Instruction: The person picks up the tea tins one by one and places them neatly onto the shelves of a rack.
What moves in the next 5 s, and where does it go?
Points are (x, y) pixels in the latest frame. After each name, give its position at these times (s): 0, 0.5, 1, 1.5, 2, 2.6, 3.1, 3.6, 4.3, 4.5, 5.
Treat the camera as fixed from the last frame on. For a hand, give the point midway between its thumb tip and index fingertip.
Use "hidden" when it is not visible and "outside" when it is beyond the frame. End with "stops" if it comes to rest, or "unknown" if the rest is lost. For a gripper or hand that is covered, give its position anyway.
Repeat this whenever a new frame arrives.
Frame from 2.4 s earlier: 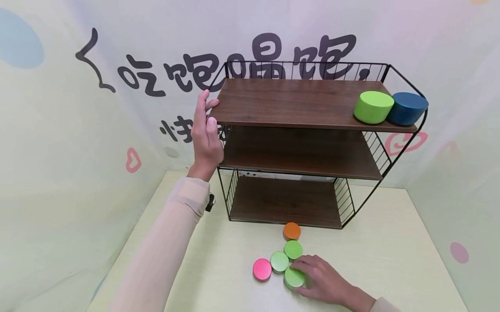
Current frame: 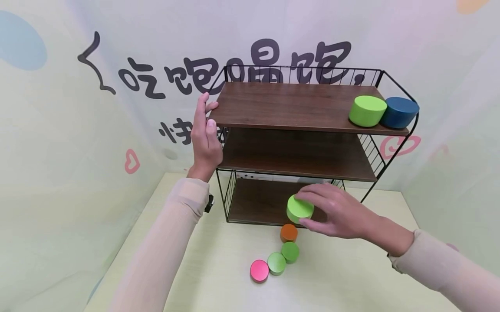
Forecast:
lime green round tea tin: (300, 209) (304, 186) (317, 150) (329, 122) (334, 109) stops
right hand: (291, 210) (295, 186) (310, 150) (320, 122) (325, 110) (328, 107) (328, 106) (329, 105) (338, 119) (333, 135) (316, 172)

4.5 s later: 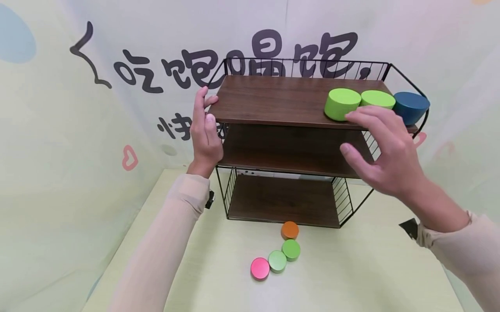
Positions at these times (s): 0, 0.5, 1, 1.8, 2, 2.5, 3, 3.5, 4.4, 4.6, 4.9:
right hand: (339, 133) (320, 171) (299, 208) (284, 239) (282, 243) (281, 251) (282, 254) (284, 252) (284, 252) stops

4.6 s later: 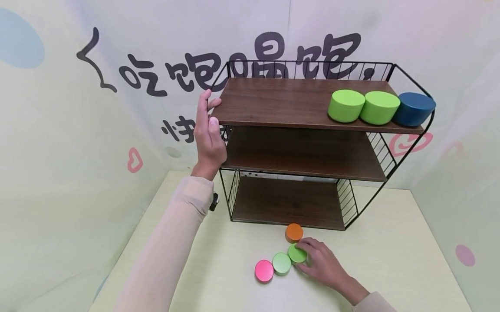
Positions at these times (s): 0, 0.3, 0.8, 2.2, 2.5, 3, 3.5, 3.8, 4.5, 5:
lime green round tea tin: (297, 253) (299, 254) (301, 251) (295, 216) (293, 209) (293, 194) (295, 178) (298, 162) (306, 129) (311, 111)
right hand: (289, 255) (292, 254) (292, 251) (286, 219) (285, 210) (284, 195) (286, 180) (290, 163) (298, 130) (305, 111)

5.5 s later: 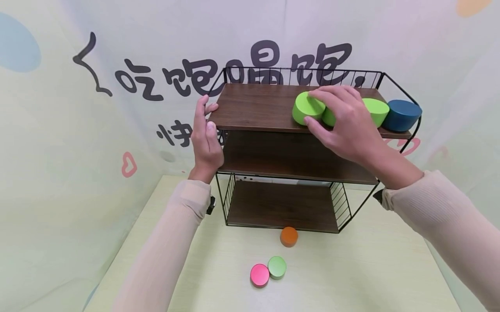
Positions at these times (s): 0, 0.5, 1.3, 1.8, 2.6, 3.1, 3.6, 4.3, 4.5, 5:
right hand: (300, 108) (299, 108) (315, 114) (307, 155) (286, 214) (282, 225) (280, 230) (280, 236) stops

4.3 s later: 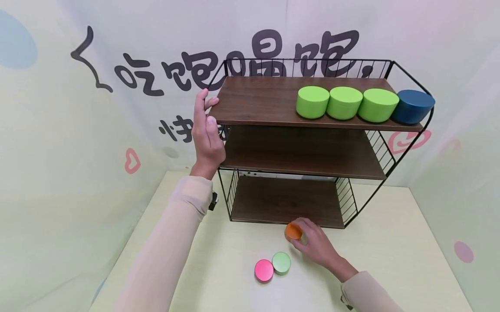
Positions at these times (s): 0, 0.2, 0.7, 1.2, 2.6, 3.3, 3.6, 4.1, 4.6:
orange round tea tin: (294, 231) (294, 231) (293, 232) (294, 232) (288, 230) (286, 224) (286, 215) (279, 197) (276, 176)
right hand: (283, 233) (284, 233) (284, 233) (285, 232) (278, 231) (276, 225) (277, 216) (270, 197) (269, 178)

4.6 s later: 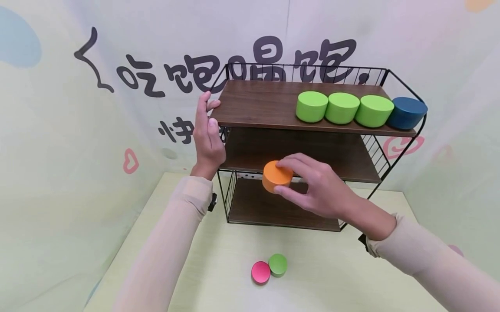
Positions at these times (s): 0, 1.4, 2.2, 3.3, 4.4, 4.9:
orange round tea tin: (277, 177) (286, 104) stops
right hand: (269, 179) (277, 107) (274, 105) (295, 132) (280, 192) (274, 208)

